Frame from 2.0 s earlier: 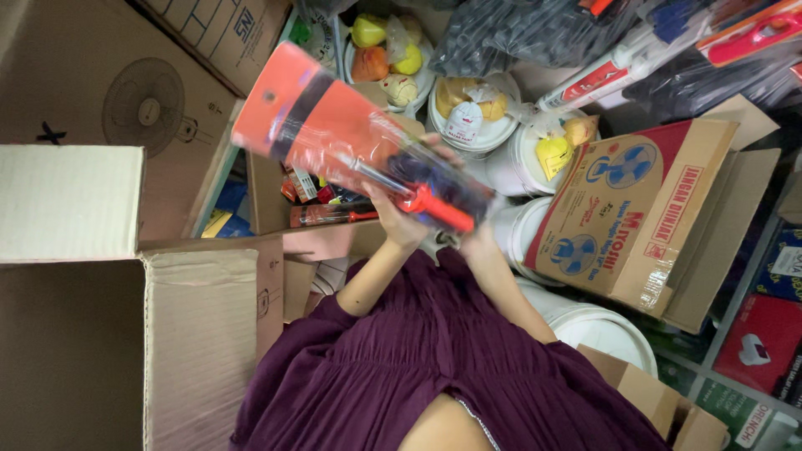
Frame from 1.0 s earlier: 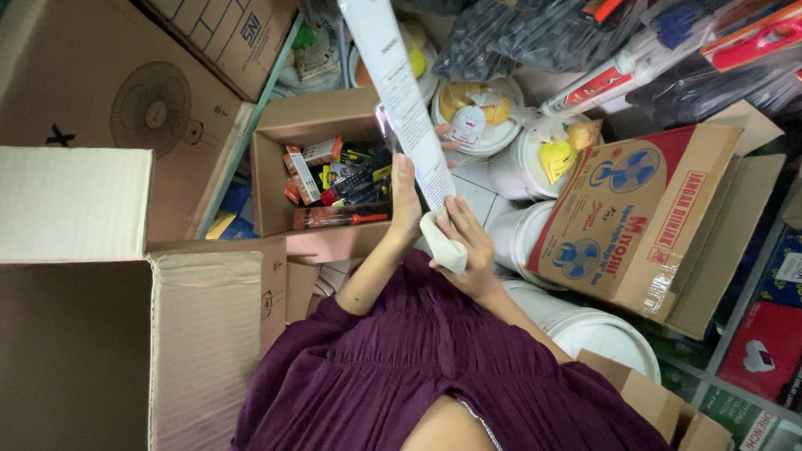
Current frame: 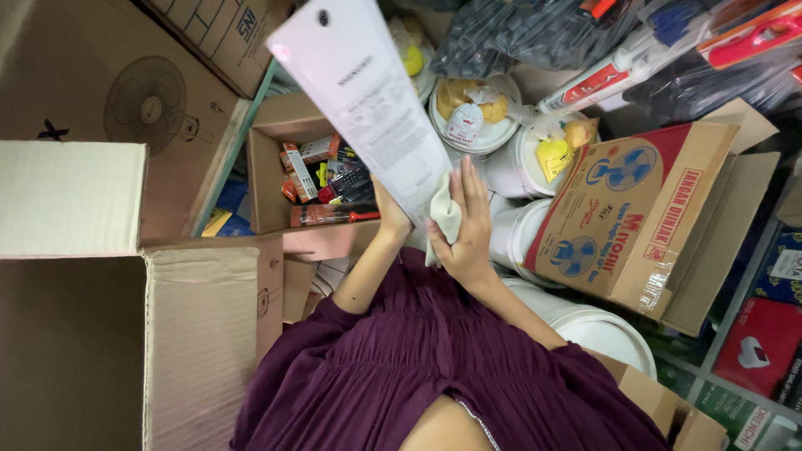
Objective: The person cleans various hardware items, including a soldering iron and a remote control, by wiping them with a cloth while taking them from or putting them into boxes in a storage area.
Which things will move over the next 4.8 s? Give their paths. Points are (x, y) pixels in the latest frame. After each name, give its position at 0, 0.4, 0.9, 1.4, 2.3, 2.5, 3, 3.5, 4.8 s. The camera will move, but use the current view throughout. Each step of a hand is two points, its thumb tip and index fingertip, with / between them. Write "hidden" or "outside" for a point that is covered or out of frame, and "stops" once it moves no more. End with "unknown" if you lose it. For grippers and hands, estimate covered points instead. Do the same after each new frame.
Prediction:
soldering iron in orange blister pack: (376, 113) (441, 136) (421, 133) (476, 147) (457, 163) (443, 153) (424, 135) (407, 130) (544, 129)
pale cream wiping cloth: (442, 215) (470, 173) (537, 129) (482, 150) (589, 55) (553, 106) (405, 215) (457, 247) (539, 184)
left hand: (380, 164)/(398, 142) (411, 179)/(443, 159) (401, 154)/(414, 134) (443, 176)/(460, 172) (430, 169)/(446, 178) (422, 160)/(442, 175) (411, 154)/(423, 156) (406, 140)/(417, 137) (510, 173)/(499, 128)
right hand: (427, 217)/(458, 167) (451, 176)/(483, 126) (544, 146)/(543, 107) (468, 149)/(512, 100) (622, 46)/(612, 33) (562, 103)/(590, 76) (403, 231)/(398, 201) (454, 251)/(439, 222) (554, 166)/(555, 152)

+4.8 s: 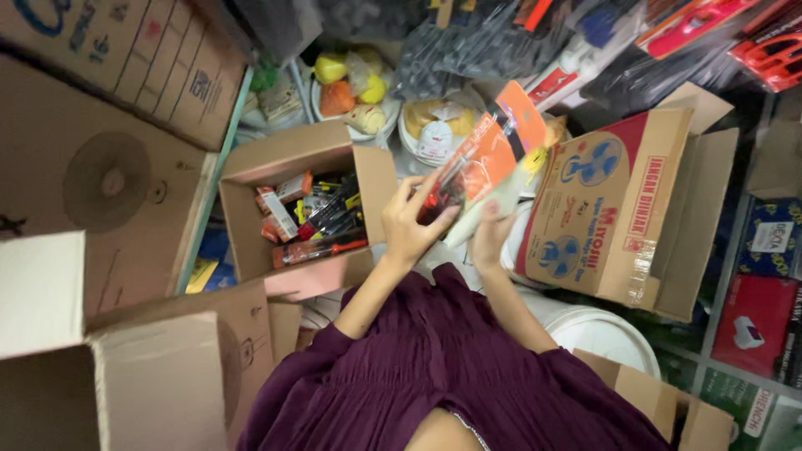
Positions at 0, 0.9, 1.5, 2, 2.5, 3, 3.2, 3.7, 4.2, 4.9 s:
soldering iron in orange blister pack: (482, 160) outside outside outside outside outside (498, 24) stops
pale cream wiping cloth: (489, 210) outside outside outside outside outside outside (507, 76) (416, 134) (353, 221)
left hand: (457, 209)/(438, 171) (555, 51)/outside (543, 17)/outside outside outside outside outside (478, 76)/(471, 45) (359, 169)/(345, 148) (259, 222)/(253, 221)
right hand: (498, 193)/(497, 179) outside outside outside outside outside outside (517, 72)/(525, 40) (426, 124)/(428, 102) (353, 210)/(349, 200)

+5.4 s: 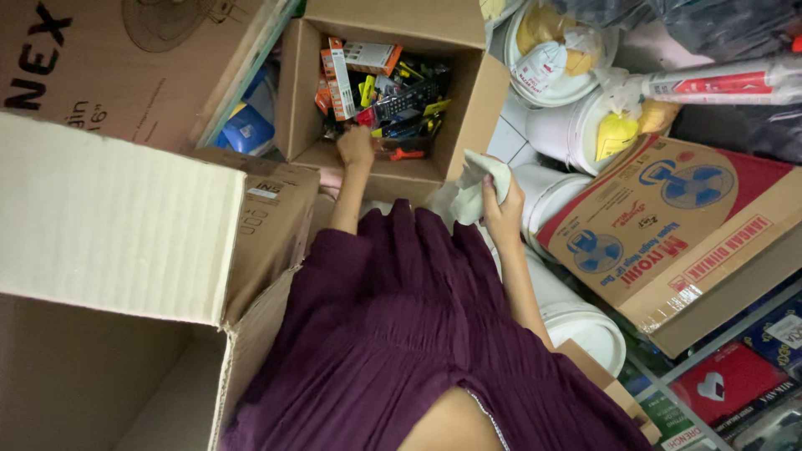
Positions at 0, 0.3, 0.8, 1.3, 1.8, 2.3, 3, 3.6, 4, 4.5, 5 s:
soldering iron in orange blister pack: (386, 150) (398, 155) (503, 167) (535, 148) (497, 117) (569, 162) (642, 188) (648, 102) (608, 92) (644, 77) (588, 37)
pale cream wiping cloth: (482, 184) (506, 182) (500, 206) (527, 221) (607, 222) (636, 229) outside (717, 180) (720, 164) (670, 205) (643, 196)
left hand: (371, 129)/(367, 131) (405, 139)/(405, 140) (478, 191)/(484, 172) (496, 159)/(508, 95) (503, 140)/(526, 134) (590, 210)/(609, 163) (687, 214)/(698, 197) (715, 156)/(720, 99) (666, 105)/(683, 86) (726, 129)/(777, 87) (645, 47)/(727, 15)
right hand: (488, 177)/(487, 160) (504, 175)/(513, 154) (484, 192)/(535, 142) (527, 184)/(526, 173) (628, 238)/(622, 204) (630, 223)/(705, 191) outside (698, 159)/(797, 140) (697, 168)/(729, 152) (651, 196)/(741, 173) (628, 195)/(679, 166)

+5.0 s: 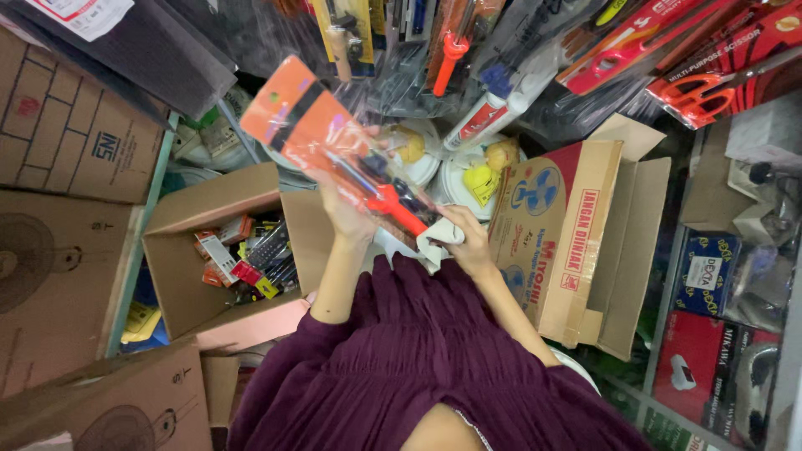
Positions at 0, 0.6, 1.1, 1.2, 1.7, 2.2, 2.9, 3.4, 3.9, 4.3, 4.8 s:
soldering iron in orange blister pack: (345, 160) (338, 165) (453, 187) (460, 201) (452, 221) (446, 197) (450, 206) (391, 180) (391, 182) (363, 186) (412, 202)
pale cream wiping cloth: (439, 239) (474, 223) (470, 214) (482, 208) (499, 171) (553, 167) (563, 177) (460, 235) (483, 210) (454, 232) (428, 287)
left hand: (308, 172)/(358, 131) (287, 169)/(348, 132) (441, 205)/(444, 202) (448, 210)/(451, 199) (455, 223)/(450, 221) (453, 227)/(441, 184) (454, 234)/(442, 194) (411, 212)/(391, 184) (408, 208)/(388, 180) (373, 221)/(359, 182) (401, 221)/(397, 183)
right hand: (433, 243)/(441, 210) (457, 220)/(464, 193) (472, 209)/(497, 163) (475, 204)/(511, 159) (498, 159)/(514, 152) (561, 159)/(544, 133) (573, 169)/(578, 147) (442, 221)/(442, 204) (478, 208)/(473, 193) (444, 238)/(436, 218) (434, 222)/(403, 235)

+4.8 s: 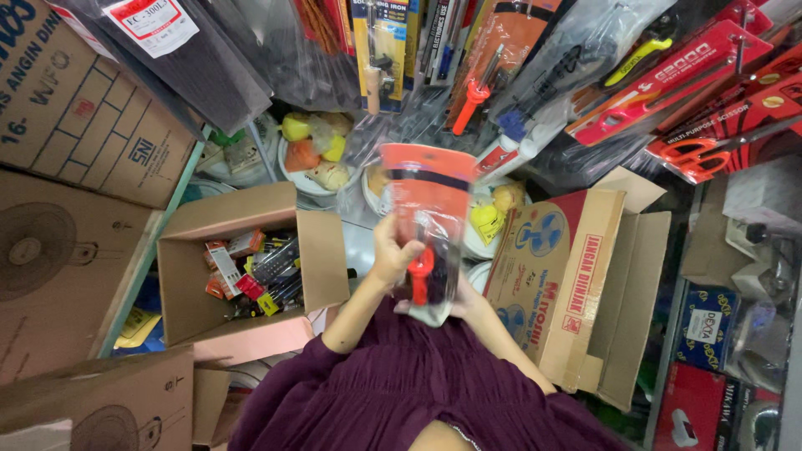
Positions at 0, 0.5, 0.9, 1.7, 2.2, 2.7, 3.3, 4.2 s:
soldering iron in orange blister pack: (426, 228) (433, 198) (432, 209) (511, 233) (483, 192) (472, 132) (475, 78) (476, 34)
pale cream wiping cloth: (432, 313) (477, 228) (501, 226) (611, 176) (503, 231) (525, 146) (526, 90) (485, 108)
left hand: (416, 243)/(415, 209) (453, 236)/(413, 185) (414, 222)/(410, 189) (472, 244)/(487, 223) (467, 229)/(459, 188) (463, 192)/(445, 134) (454, 133)/(446, 81) (457, 95)/(439, 38)
right hand: (444, 251)/(413, 260) (467, 226)/(459, 221) (526, 212)/(510, 200) (635, 172)/(642, 152) (470, 225)/(480, 213) (512, 134)/(506, 121) (514, 76)/(507, 71) (474, 115)/(507, 80)

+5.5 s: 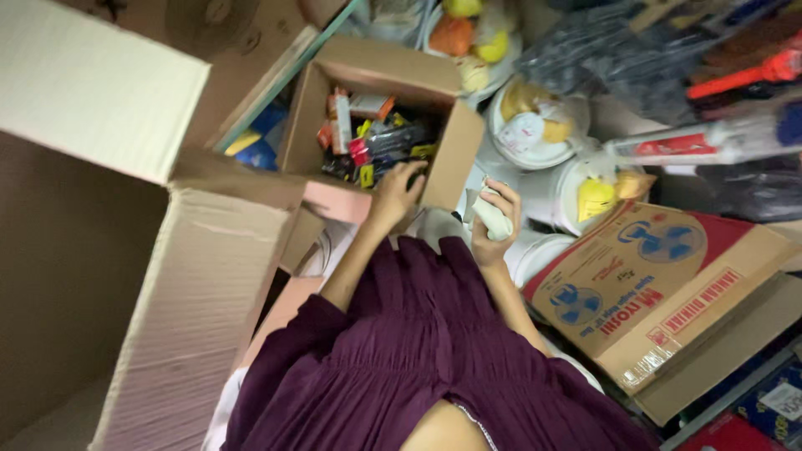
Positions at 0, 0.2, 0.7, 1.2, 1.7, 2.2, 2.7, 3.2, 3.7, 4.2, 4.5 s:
pale cream wiping cloth: (490, 213) (445, 211) (422, 192) (426, 189) (433, 187) (488, 177) (507, 202) (559, 198) (568, 219) (686, 225) (594, 161)
black remote control in red-topped bag: (391, 142) (391, 142) (391, 142) (393, 141) (396, 131) (406, 129) (456, 190) (516, 159) (528, 159) (541, 166) (511, 243)
left hand: (423, 177)/(424, 161) (382, 166)/(375, 155) (337, 122)/(328, 80) (352, 113)/(351, 111) (374, 91)/(373, 92) (400, 68)/(410, 75) (496, 124)/(504, 141) (553, 161)/(577, 144) (569, 118)/(599, 126) (571, 129)/(583, 111) (569, 192)/(583, 158)
right hand: (480, 207)/(483, 195) (433, 205)/(435, 194) (414, 186)/(413, 174) (418, 187)/(418, 172) (423, 186)/(424, 169) (486, 182)/(505, 154) (472, 207)/(510, 165) (523, 193)/(548, 173) (550, 208)/(565, 196) (736, 225)/(744, 182) (592, 157)/(655, 105)

